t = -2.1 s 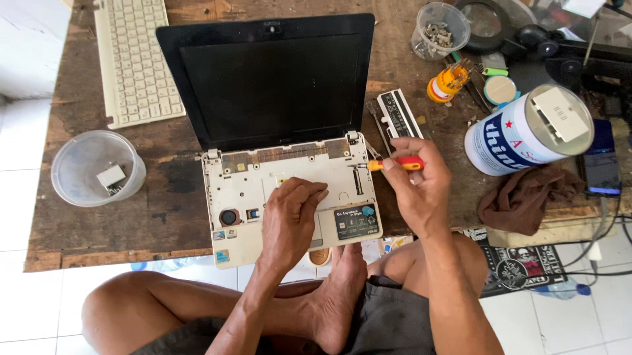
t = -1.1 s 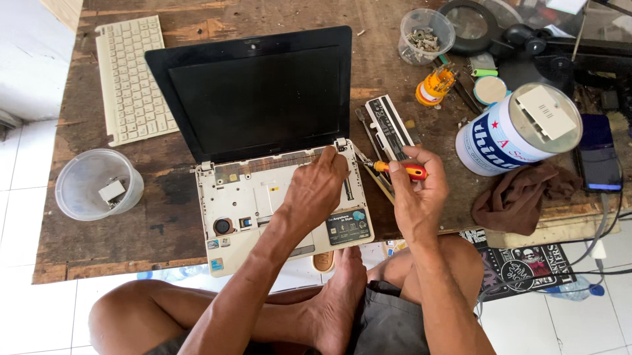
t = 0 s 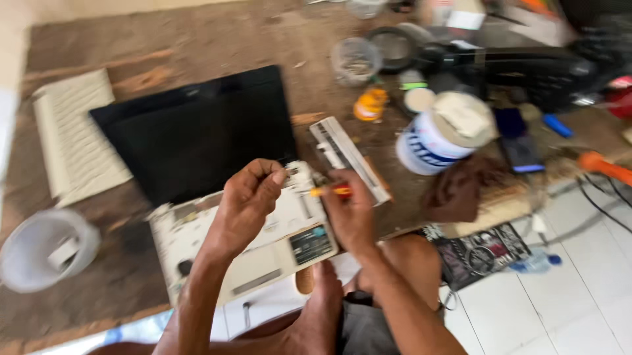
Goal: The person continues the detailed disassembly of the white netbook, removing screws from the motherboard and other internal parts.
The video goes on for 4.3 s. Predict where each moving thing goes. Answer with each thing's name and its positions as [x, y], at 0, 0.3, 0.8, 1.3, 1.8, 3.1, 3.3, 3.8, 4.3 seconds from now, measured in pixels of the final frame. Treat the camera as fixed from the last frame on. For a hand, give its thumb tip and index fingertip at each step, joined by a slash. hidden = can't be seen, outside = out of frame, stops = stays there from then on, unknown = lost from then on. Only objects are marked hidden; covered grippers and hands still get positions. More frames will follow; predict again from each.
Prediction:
red and yellow screwdriver: [329, 191] [320, 190] [307, 187] [331, 184] [336, 183] [284, 174] [297, 170] [291, 177] [300, 170]
left hand: [282, 173]/[288, 174] [422, 126]/[417, 124] [434, 126]/[440, 118] [461, 130]/[458, 132] [255, 231]/[228, 202] [290, 200]/[278, 169] [292, 199]/[280, 165] [295, 197]/[289, 187] [294, 197]/[288, 192]
right hand: [324, 187]/[332, 172] [336, 196]/[330, 182] [372, 184]/[370, 171] [356, 177]/[358, 164] [331, 182]/[337, 166] [276, 178]/[271, 162] [284, 175]/[282, 167] [289, 184]/[282, 166] [279, 173]/[285, 166]

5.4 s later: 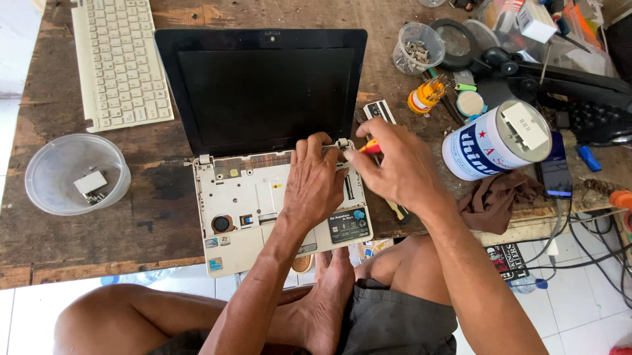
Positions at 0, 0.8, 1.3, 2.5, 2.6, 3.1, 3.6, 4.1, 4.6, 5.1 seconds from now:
red and yellow screwdriver: [368, 147] [371, 151] [376, 149] [403, 188] [409, 181] [546, 159] [373, 171] [284, 171] [236, 167] [227, 169]
left hand: [344, 173]/[339, 163] [344, 173]/[340, 164] [344, 171]/[339, 160] [373, 186]/[366, 161] [377, 183]/[367, 160] [197, 193]/[146, 156] [238, 195]/[209, 156] [235, 197]/[179, 155] [216, 207]/[168, 177] [224, 209]/[168, 173]
right hand: [358, 151]/[360, 136] [359, 147]/[361, 129] [370, 148]/[370, 128] [374, 191]/[376, 181] [395, 184]/[400, 178] [533, 151]/[531, 142] [376, 177]/[379, 160] [277, 171]/[275, 152] [229, 171]/[226, 152] [221, 172]/[211, 148]

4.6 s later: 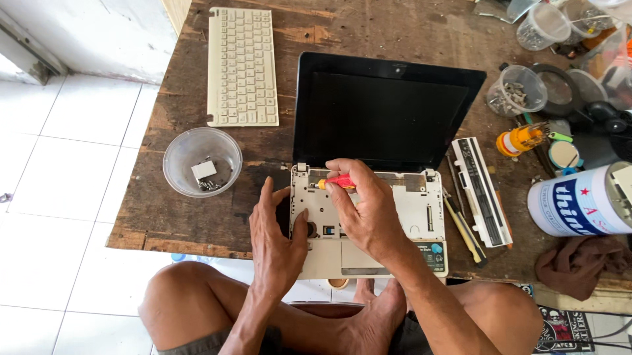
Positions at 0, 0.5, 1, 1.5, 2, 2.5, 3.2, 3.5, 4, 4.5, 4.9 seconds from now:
red and yellow screwdriver: [335, 182] [328, 184] [312, 164] [313, 165] [313, 164] hidden hidden hidden [292, 156] [301, 158] [339, 137]
left hand: [301, 214]/[269, 180] [307, 217]/[268, 175] [310, 204]/[273, 159] [312, 203]/[270, 158] [311, 204]/[262, 159] [298, 187]/[265, 143] [299, 184]/[264, 150] [300, 186]/[279, 159] [300, 186]/[289, 169] [299, 184]/[275, 157] [301, 183]/[275, 157]
right hand: [329, 185]/[328, 167] [321, 184]/[318, 162] [308, 162]/[304, 142] [309, 164]/[306, 143] [307, 163]/[304, 142] [277, 150]/[287, 146] [292, 149]/[300, 151] [288, 151]/[290, 149] [288, 164]/[284, 152] [296, 162]/[287, 146] [345, 136]/[342, 130]

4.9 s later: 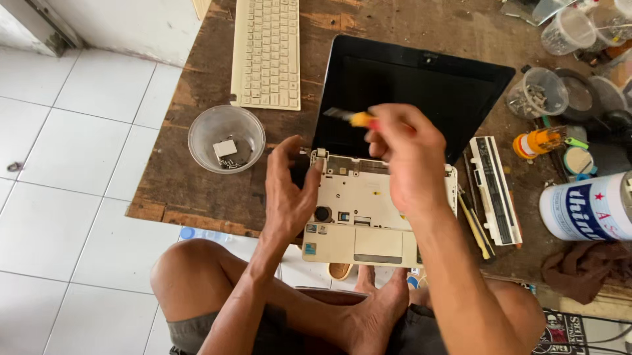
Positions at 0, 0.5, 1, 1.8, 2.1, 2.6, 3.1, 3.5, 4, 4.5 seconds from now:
red and yellow screwdriver: [366, 121] [403, 153] [372, 177] [328, 166] [326, 153] [328, 157] [324, 166] [332, 161] [342, 157] [337, 160]
left hand: [323, 166]/[299, 139] [305, 163]/[283, 127] [310, 172]/[304, 142] [308, 179]/[304, 141] [305, 177]/[321, 161] [315, 180]/[322, 166] [320, 185]/[321, 169] [324, 183]/[321, 167] [324, 183]/[320, 166] [311, 179]/[319, 160]
right hand: [373, 120]/[369, 115] [402, 157]/[408, 141] [365, 179]/[368, 169] [327, 167]/[329, 167] [323, 151]/[328, 156] [318, 159]/[321, 155] [319, 175]/[314, 154] [325, 176]/[325, 151] [315, 156]/[329, 144] [329, 166]/[326, 141]

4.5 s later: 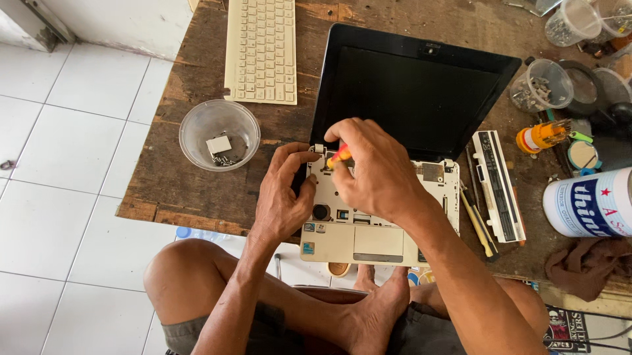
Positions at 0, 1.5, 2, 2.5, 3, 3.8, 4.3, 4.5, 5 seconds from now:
red and yellow screwdriver: [339, 157] [346, 154] [347, 172] hidden hidden [329, 170] [339, 169] [329, 174] [336, 165]
left hand: [311, 176]/[319, 156] [323, 176]/[319, 166] [310, 163]/[312, 164] [307, 166]/[313, 165] [308, 166]/[312, 166] [310, 165]/[313, 166] [309, 164]/[313, 165] [308, 163]/[312, 165] [304, 162]/[309, 164]
right hand: [330, 162]/[326, 136] [341, 157]/[335, 131] [339, 170]/[336, 151] [305, 181]/[311, 176] [315, 180]/[311, 169] [316, 180]/[319, 144] [315, 169]/[327, 165] [327, 186]/[320, 161] [312, 173]/[322, 154]

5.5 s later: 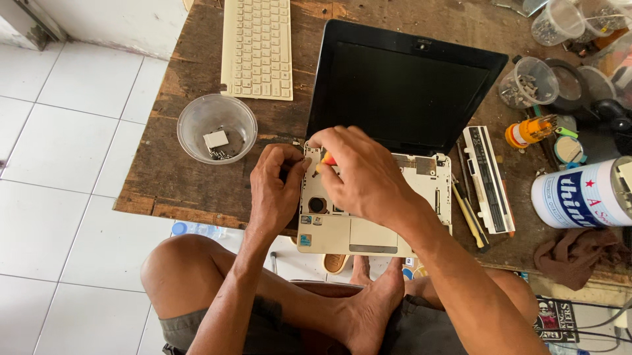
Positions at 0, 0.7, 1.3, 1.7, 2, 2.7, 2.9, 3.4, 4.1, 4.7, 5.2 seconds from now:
red and yellow screwdriver: [327, 161] [338, 158] [354, 144] [351, 145] [416, 116] [434, 199] [444, 212] [478, 222] outside [477, 212] [413, 216]
left hand: [304, 158]/[300, 161] [302, 157]/[307, 159] [308, 160]/[313, 157] [311, 159]/[315, 157] [309, 161]/[311, 165] [362, 188]/[367, 192] [394, 191]/[398, 203] [433, 211]/[429, 220] [315, 199]/[316, 170] [348, 230]/[312, 170] [348, 231]/[308, 171]
right hand: [320, 168]/[313, 148] [334, 166]/[324, 140] [349, 147]/[345, 120] [347, 147]/[351, 115] [401, 116]/[509, 39] [410, 195]/[400, 179] [416, 202]/[407, 190] [449, 215]/[444, 211] outside [476, 193]/[472, 178] [402, 217]/[404, 208]

